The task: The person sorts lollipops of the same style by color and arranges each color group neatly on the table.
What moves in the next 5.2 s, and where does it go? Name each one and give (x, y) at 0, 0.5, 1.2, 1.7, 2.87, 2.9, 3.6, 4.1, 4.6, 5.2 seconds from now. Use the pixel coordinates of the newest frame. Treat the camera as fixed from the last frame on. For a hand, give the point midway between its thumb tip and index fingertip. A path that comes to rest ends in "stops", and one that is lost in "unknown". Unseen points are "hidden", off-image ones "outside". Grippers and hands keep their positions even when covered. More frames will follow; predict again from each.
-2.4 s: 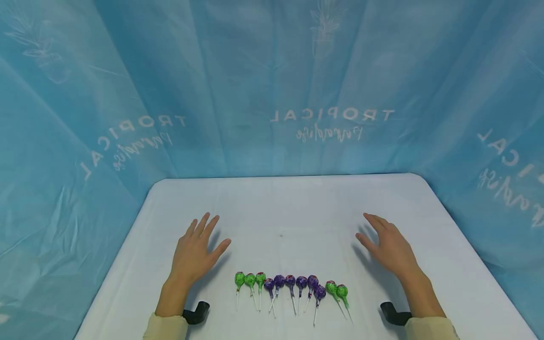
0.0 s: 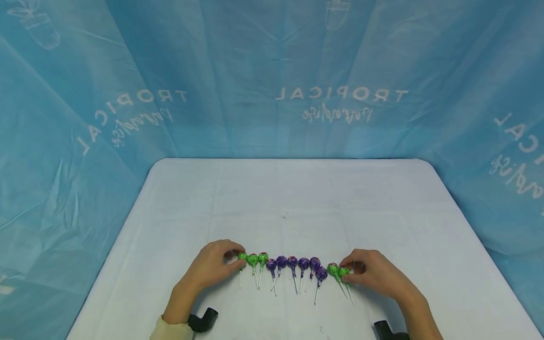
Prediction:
green lollipop: (344, 274) (344, 262) (324, 231) (312, 221) (289, 207) (289, 206) (279, 201) stops
right hand: (343, 275) (344, 263) (323, 232) (311, 222) (290, 206) (289, 205) (279, 199) stops

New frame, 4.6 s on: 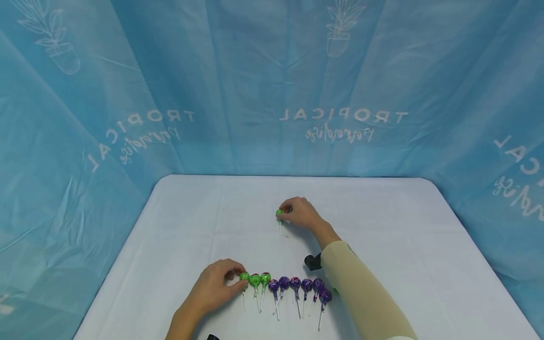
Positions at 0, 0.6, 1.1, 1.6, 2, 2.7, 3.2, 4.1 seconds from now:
right hand: (280, 214) (281, 213) (283, 210) (288, 219) (292, 227) (299, 239) (307, 248) (330, 280)

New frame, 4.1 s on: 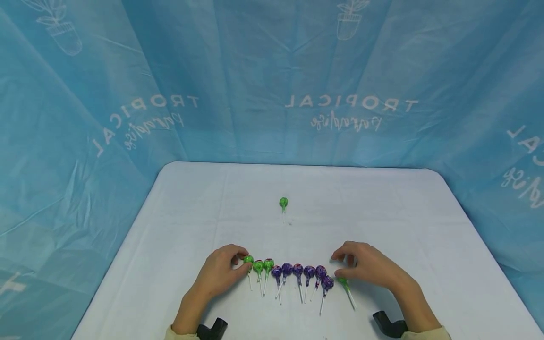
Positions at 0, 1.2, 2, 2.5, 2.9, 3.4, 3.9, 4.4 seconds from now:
green lollipop: (248, 261) (252, 247) (258, 229) (259, 223) (263, 216) (269, 210) (273, 206) (276, 204)
left hand: (250, 261) (254, 247) (260, 229) (260, 222) (265, 215) (270, 207) (275, 204) (277, 202)
right hand: (334, 268) (344, 279) stops

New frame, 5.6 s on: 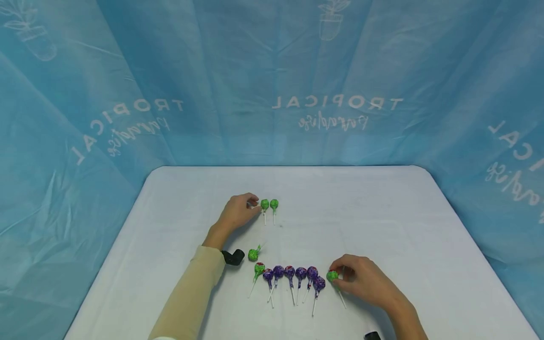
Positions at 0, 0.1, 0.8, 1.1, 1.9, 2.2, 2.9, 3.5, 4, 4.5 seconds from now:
green lollipop: (253, 254) (253, 254) (253, 254) (253, 254) (255, 255) (257, 255) (257, 257) (253, 257) (249, 248) (248, 233)
left hand: (260, 204) (258, 206) (248, 224) (250, 237) (257, 250) (258, 251) (258, 255) (254, 255) (250, 246) (249, 232)

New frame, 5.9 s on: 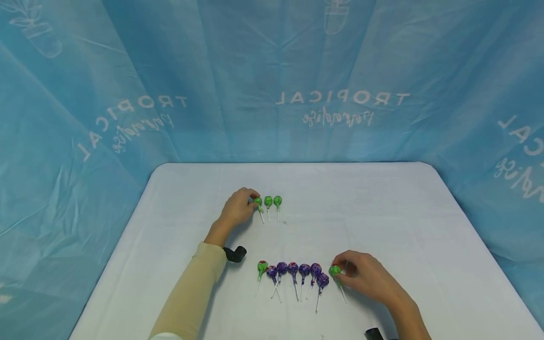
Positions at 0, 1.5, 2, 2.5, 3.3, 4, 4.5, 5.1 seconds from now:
green lollipop: (336, 272) (335, 270) (334, 265) (333, 257) (324, 239) (318, 231) (312, 227) (305, 220)
left hand: (260, 201) (251, 208) (260, 242) (264, 257) (264, 266) stops
right hand: (335, 273) (334, 271) (333, 266) (334, 257) (325, 240) (319, 231) (314, 227) (307, 220)

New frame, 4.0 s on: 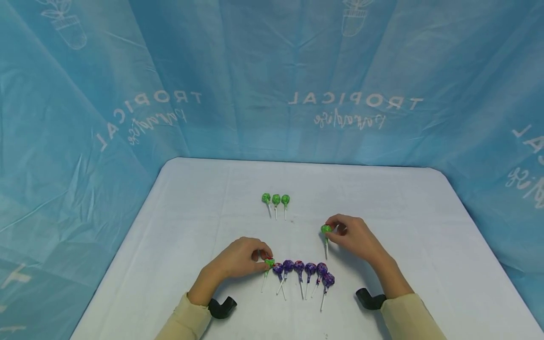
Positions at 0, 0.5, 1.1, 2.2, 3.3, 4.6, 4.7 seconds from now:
green lollipop: (326, 231) (320, 227) (314, 220) (299, 207) (295, 201) stops
right hand: (327, 231) (322, 227) (315, 219) (301, 205) (296, 199) stops

